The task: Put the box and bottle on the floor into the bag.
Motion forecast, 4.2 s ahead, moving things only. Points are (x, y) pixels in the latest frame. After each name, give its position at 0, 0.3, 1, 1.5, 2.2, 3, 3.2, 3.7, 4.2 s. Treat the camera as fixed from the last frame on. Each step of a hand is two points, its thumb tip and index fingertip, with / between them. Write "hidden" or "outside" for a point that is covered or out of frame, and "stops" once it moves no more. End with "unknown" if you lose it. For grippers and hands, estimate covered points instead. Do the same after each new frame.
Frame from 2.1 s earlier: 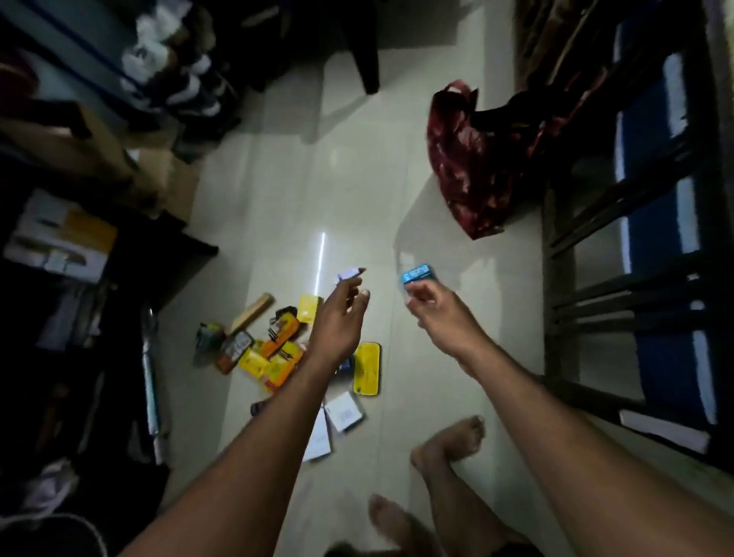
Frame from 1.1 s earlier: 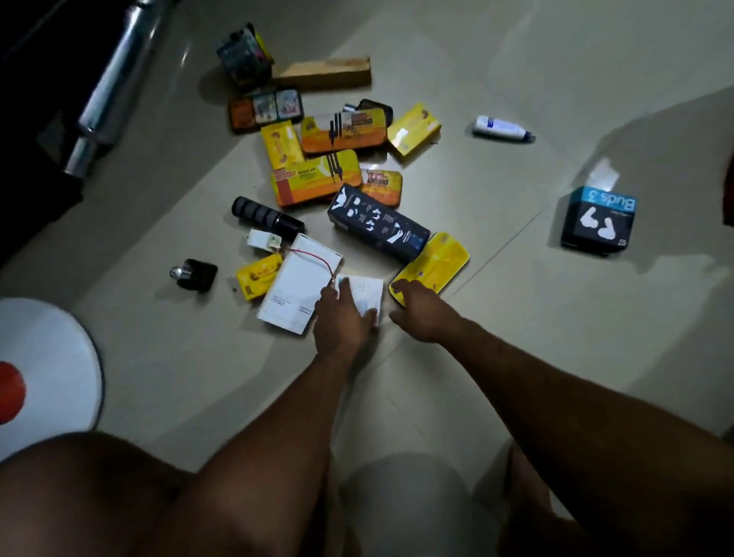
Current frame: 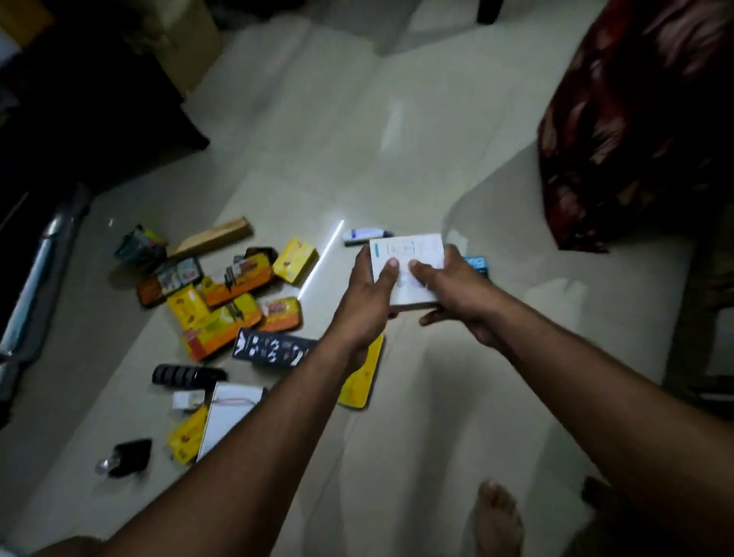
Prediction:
small white box: (407, 270) (568, 133) outside hidden hidden hidden hidden hidden hidden
black and blue earbuds box: (477, 266) (477, 266) (477, 266) (477, 266) (469, 281) (549, 128) (654, 39) outside (701, 53)
red patterned tote bag: (631, 121) (631, 121) (631, 121) (680, 128) (699, 125) (699, 125) (699, 125) (699, 125) (671, 136)
left hand: (393, 259)/(384, 243) (549, 114)/(538, 85) outside outside (470, 305)/(453, 249) (580, 161)/(516, 116) (689, 96)/(622, 9) (701, 110)/outside (696, 97)/(713, 79)
right hand: (409, 257)/(419, 253) (594, 130)/(598, 104) outside outside (475, 279)/(479, 253) (561, 120)/(574, 109) (679, 41)/(692, 18) outside outside/(733, 21)

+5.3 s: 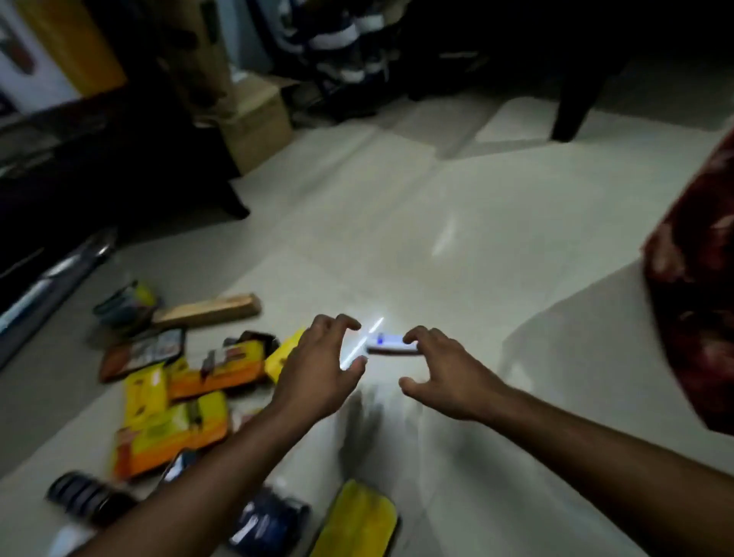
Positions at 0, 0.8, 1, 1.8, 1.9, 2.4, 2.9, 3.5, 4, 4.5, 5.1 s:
small yellow carton: (283, 356) (325, 365) (350, 367) outside outside outside hidden hidden hidden hidden hidden
orange and yellow geometry tin: (216, 368) (216, 368) (216, 368) (216, 368) (216, 368) (216, 368) (216, 368) (216, 368) (239, 379) (381, 348) outside
red patterned tote bag: (694, 293) (694, 293) (694, 293) (694, 293) (694, 293) outside outside stops
left hand: (363, 359)/(358, 326) (317, 394)/(301, 358) (354, 388)/(326, 350) outside outside outside outside (309, 360)/(299, 318) (262, 401)/(254, 345) (374, 351)/(364, 316) outside
right hand: (400, 378)/(402, 338) (330, 391)/(348, 373) (339, 376)/(350, 371) outside outside outside outside (345, 387)/(341, 359) (273, 416)/(281, 377) (401, 321)/(397, 329) outside

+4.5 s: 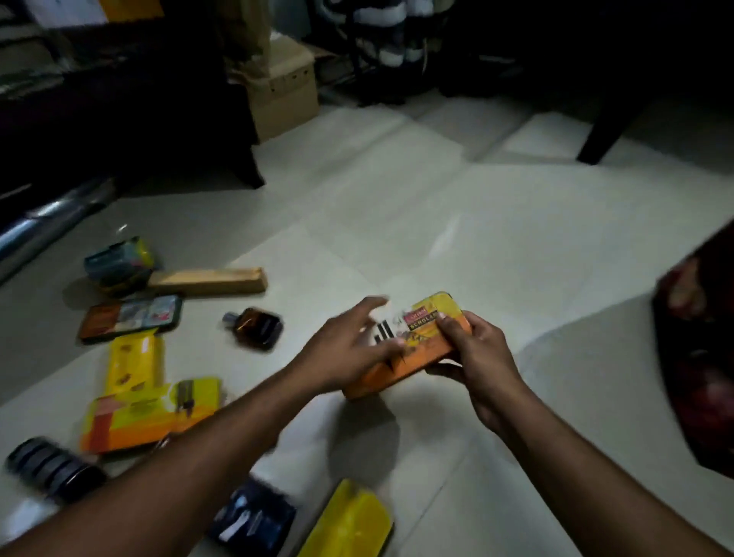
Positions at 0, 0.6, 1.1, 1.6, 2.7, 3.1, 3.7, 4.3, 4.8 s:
orange and yellow geometry tin: (407, 342) outside outside outside hidden hidden hidden hidden hidden
long dark blue box: (250, 517) (250, 517) (250, 517) (250, 517) (250, 517) (202, 494) (460, 351) hidden outside
red patterned tote bag: (697, 350) (697, 350) (697, 350) (697, 350) (697, 350) (697, 350) (697, 350) (697, 350) outside
left hand: (405, 345)/(394, 306) outside outside outside (188, 437)/(210, 368) (162, 517)/(183, 433) (413, 323)/(403, 305) outside outside
right hand: (437, 318)/(429, 325) outside outside outside (247, 463)/(256, 385) outside/(224, 466) (495, 344)/(510, 313) unknown

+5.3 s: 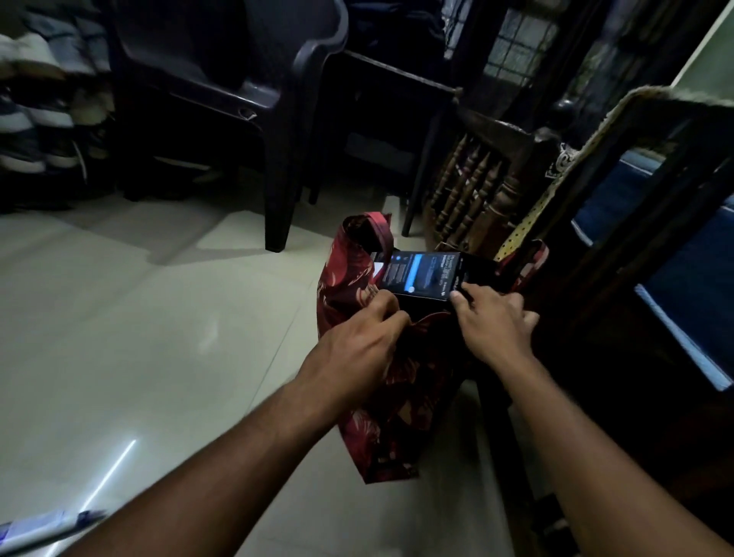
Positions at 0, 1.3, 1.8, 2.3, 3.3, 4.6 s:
long dark blue box: (420, 277) hidden hidden hidden (438, 302) (438, 302)
flat yellow tin: outside outside outside outside (414, 263) hidden
white glue bottle: (46, 529) (46, 529) (46, 529) (46, 529) (46, 529) (23, 536)
red patterned tote bag: (396, 356) hidden hidden (373, 362) stops
left hand: (403, 343)/(410, 320) outside outside outside (396, 314)/(400, 263) outside
right hand: (456, 288)/(463, 279) outside outside outside (455, 274)/(460, 250) outside/(40, 540)

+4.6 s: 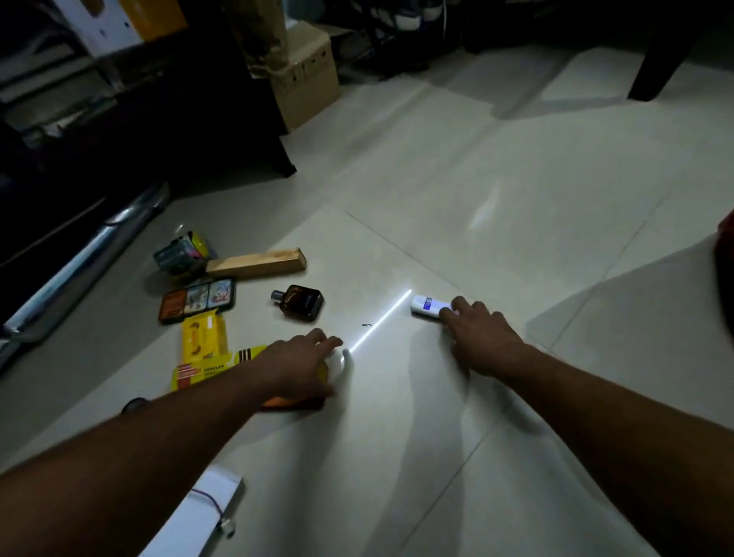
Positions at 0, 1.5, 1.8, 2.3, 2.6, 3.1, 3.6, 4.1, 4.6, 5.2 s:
white glue bottle: (434, 308) outside outside outside hidden hidden hidden hidden hidden hidden
yellow and orange geometry box: (218, 369) (218, 369) (218, 369) (218, 369) (218, 369) (218, 369) (218, 369) (266, 385) (371, 437) hidden
orange and yellow geometry tin: (296, 397) (296, 397) (296, 397) (296, 397) (296, 397) (296, 397) (269, 398) (288, 407) (370, 474) hidden
red patterned tote bag: (726, 270) outside outside outside outside stops
left hand: (335, 393)/(340, 340) outside outside outside outside (446, 279)/(451, 247) (167, 429)/(163, 386) (232, 390)/(210, 369) (340, 425)/(338, 417) unknown
right hand: (463, 341)/(447, 314) outside outside outside unknown

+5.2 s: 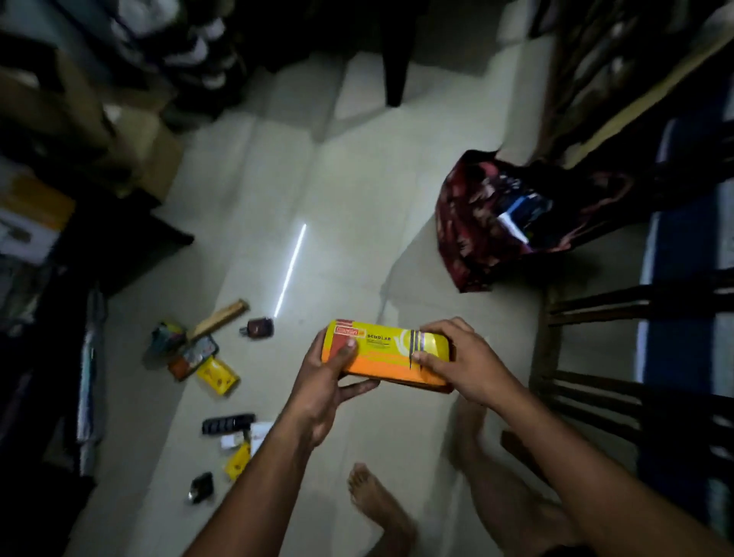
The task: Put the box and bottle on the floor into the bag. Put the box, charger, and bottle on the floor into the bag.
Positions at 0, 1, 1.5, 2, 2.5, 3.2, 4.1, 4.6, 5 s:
yellow and orange geometry box: (387, 353) (575, 224) (524, 203) (524, 203) (524, 203) (524, 203) hidden hidden hidden
orange and yellow geometry tin: (407, 384) (498, 206) (499, 220) (534, 238) (563, 205) (563, 205) hidden hidden hidden
left hand: (354, 344)/(354, 332) (489, 164)/(481, 160) (497, 173)/(493, 166) (563, 215)/(547, 182) (562, 219)/(555, 193) (407, 212)/(399, 198) (176, 499)/(180, 496) (239, 475)/(211, 472) (272, 464)/(235, 456)
right hand: (412, 357)/(419, 333) (613, 216)/(616, 217) (552, 191)/(548, 199) (572, 231)/(566, 237) (570, 217)/(570, 214) (431, 207)/(426, 210) (188, 468)/(195, 457) (234, 468)/(225, 449) (254, 451)/(227, 446)

